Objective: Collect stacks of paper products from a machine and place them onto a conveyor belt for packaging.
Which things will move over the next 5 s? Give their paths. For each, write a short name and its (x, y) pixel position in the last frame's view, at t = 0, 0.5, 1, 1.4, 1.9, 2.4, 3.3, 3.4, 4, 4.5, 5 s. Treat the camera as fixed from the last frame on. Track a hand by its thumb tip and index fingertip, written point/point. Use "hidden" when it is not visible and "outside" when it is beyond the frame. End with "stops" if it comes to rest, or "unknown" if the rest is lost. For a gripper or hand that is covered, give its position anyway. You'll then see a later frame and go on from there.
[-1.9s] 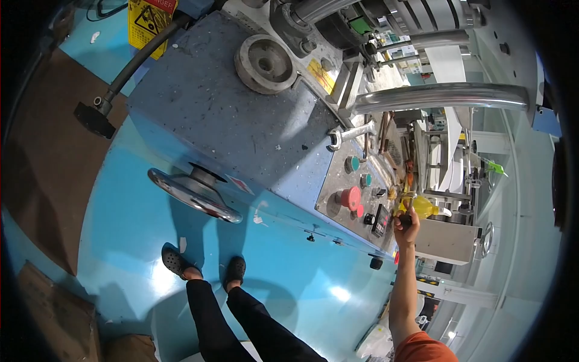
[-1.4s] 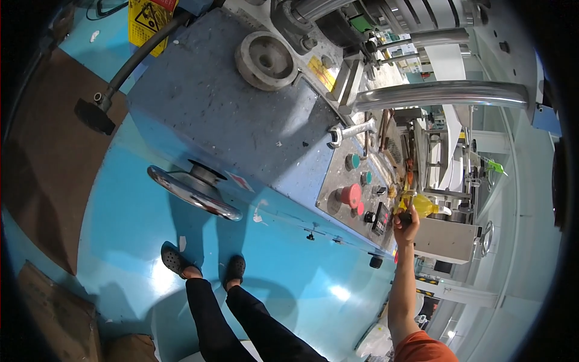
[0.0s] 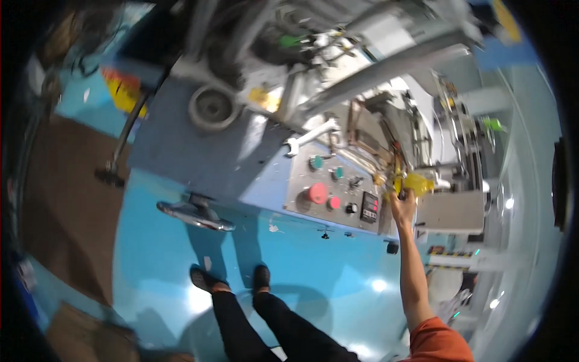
black adjustment knob: (403, 195) (389, 193) (392, 191) (397, 197) stops
left hand: outside (237, 346)/(230, 357) (238, 311)/(226, 303) (253, 280)/(252, 300) (261, 284)/(261, 303) (282, 300)/(279, 308) (233, 335)/(230, 351) (231, 337)/(227, 354) (218, 346)/(212, 361) (247, 338)/(226, 331) (252, 330)/(221, 333)
right hand: (392, 192)/(400, 189) (379, 191)/(389, 186) (373, 196)/(386, 186) (369, 200)/(387, 188) (422, 85)/(421, 71) (420, 70)/(414, 76) (346, 214)/(347, 200) (342, 217)/(344, 204) (290, 304)/(291, 292) (269, 334)/(271, 318) (272, 336)/(281, 311)

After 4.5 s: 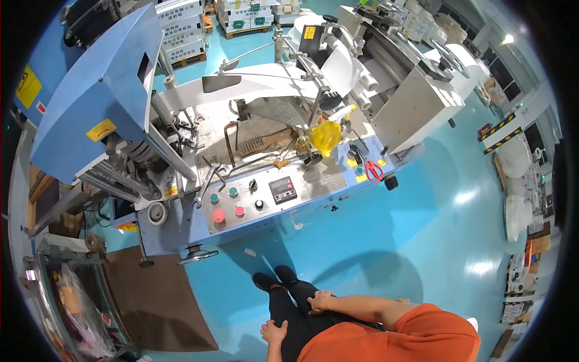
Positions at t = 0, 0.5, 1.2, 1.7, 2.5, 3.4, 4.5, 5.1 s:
left hand: (288, 322)/(273, 322) (300, 315)/(281, 327) (301, 323)/(290, 331) (295, 324)/(286, 331) (298, 324)/(291, 333) (309, 320)/(302, 332) (273, 317)/(274, 321) unknown
right hand: (307, 313)/(309, 299) (318, 314)/(324, 290) (323, 319)/(325, 297) (318, 321)/(321, 298) (309, 317)/(311, 297) (308, 314)/(308, 294) (270, 283)/(277, 278) (294, 298)/(297, 296)

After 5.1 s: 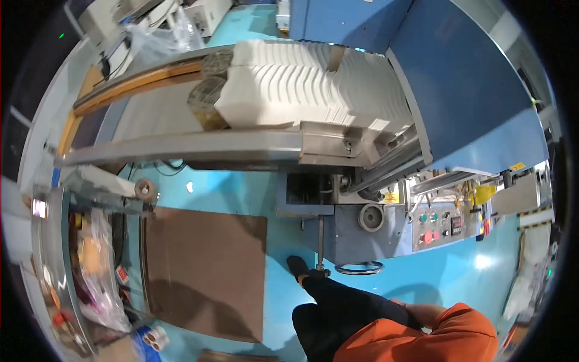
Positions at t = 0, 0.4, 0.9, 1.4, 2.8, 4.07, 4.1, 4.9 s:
right hand: (384, 309)/(384, 308) (373, 325)/(374, 327) (343, 342)/(348, 348) (328, 354)/(332, 355) (421, 304)/(418, 307) (517, 165)/(517, 152) stops

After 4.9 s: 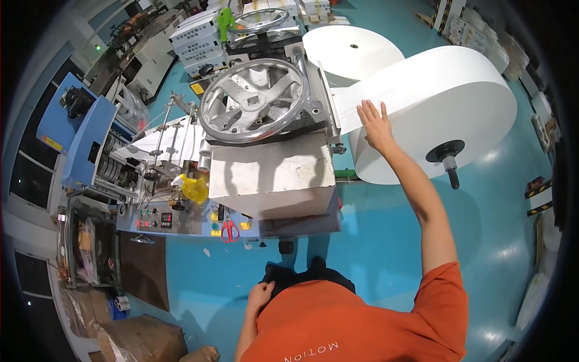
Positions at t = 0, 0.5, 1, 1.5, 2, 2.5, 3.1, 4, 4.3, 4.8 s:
left hand: (273, 282)/(268, 292) (271, 281)/(266, 292) (266, 294)/(260, 304) (263, 305)/(257, 315) (235, 325)/(235, 332) (213, 338)/(222, 344) (167, 304)/(173, 308) (120, 280)/(123, 286) (114, 269)/(115, 275) (89, 221)/(91, 221)
right hand: (370, 128)/(361, 106) (366, 128)/(357, 107) (357, 125)/(351, 107) (352, 248)/(362, 233) (261, 305)/(264, 306) (93, 355)/(95, 352) (46, 293)/(47, 293) (109, 271)/(110, 268) (119, 252)/(123, 249) (81, 195)/(82, 193)

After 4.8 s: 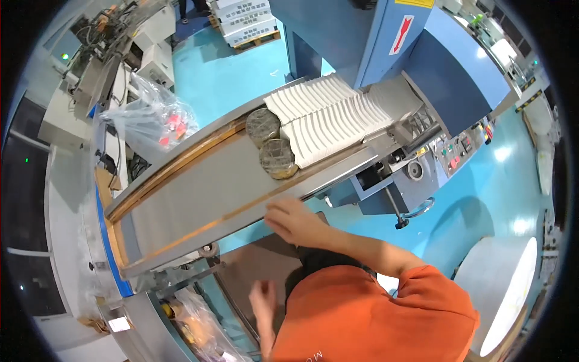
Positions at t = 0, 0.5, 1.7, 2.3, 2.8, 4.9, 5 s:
tape-wrapped cylindrical weight: (278, 158) (277, 166) (216, 167) (216, 167) hidden hidden hidden
long stack of white napkins: (321, 136) (321, 136) (308, 139) (223, 180) (148, 325) (130, 310) (131, 310)
left hand: (274, 282)/(268, 281) (286, 179)/(271, 153) (278, 174)/(269, 165) (215, 205)/(202, 191) (157, 328)/(160, 333) (144, 322)/(140, 322) (121, 315)/(117, 318)
right hand: (271, 225)/(272, 218) (298, 180)/(294, 166) (338, 138)/(345, 128) (242, 195)/(262, 163) (147, 313)/(138, 302) (136, 311)/(142, 308) (133, 308)/(140, 308)

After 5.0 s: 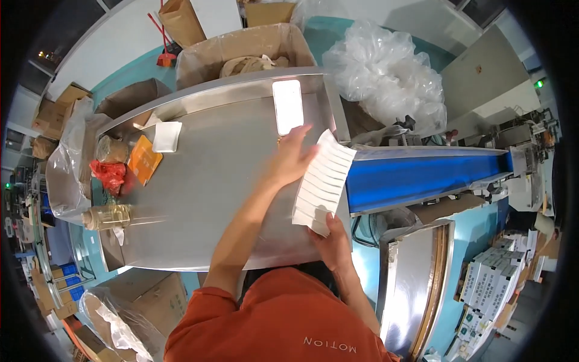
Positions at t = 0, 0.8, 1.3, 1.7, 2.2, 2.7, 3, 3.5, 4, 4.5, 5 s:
long stack of white napkins: (323, 183) (301, 210) (306, 203) (302, 201) (304, 196) (290, 198) (286, 200) (272, 199) (304, 196) (310, 204) (312, 204)
small white napkin bundle: hidden hidden hidden (353, 235) (451, 233) stops
small white napkin bundle: hidden hidden hidden hidden (341, 202) (365, 173) (362, 172) (343, 179) (392, 179) stops
small white napkin bundle: hidden hidden hidden hidden hidden hidden hidden hidden (338, 193) (359, 189) (407, 173)
left hand: (315, 146)/(308, 126) (286, 214)/(250, 197) (287, 194)/(255, 180) (316, 206)/(289, 176) (321, 199)/(289, 171) (309, 194)/(282, 171) (303, 196)/(277, 175) (288, 193)/(260, 176) (309, 191)/(284, 170) (305, 217)/(272, 194) (312, 220)/(278, 194)
right hand: (333, 214)/(323, 207) (346, 196)/(335, 196) (341, 200)/(334, 198) (342, 203)/(337, 203) (333, 189)/(326, 195) (373, 175)/(364, 166) (370, 175)/(357, 167) (356, 185)/(352, 183) (337, 193)/(333, 192) (358, 201)/(351, 201) (343, 207)/(335, 209)

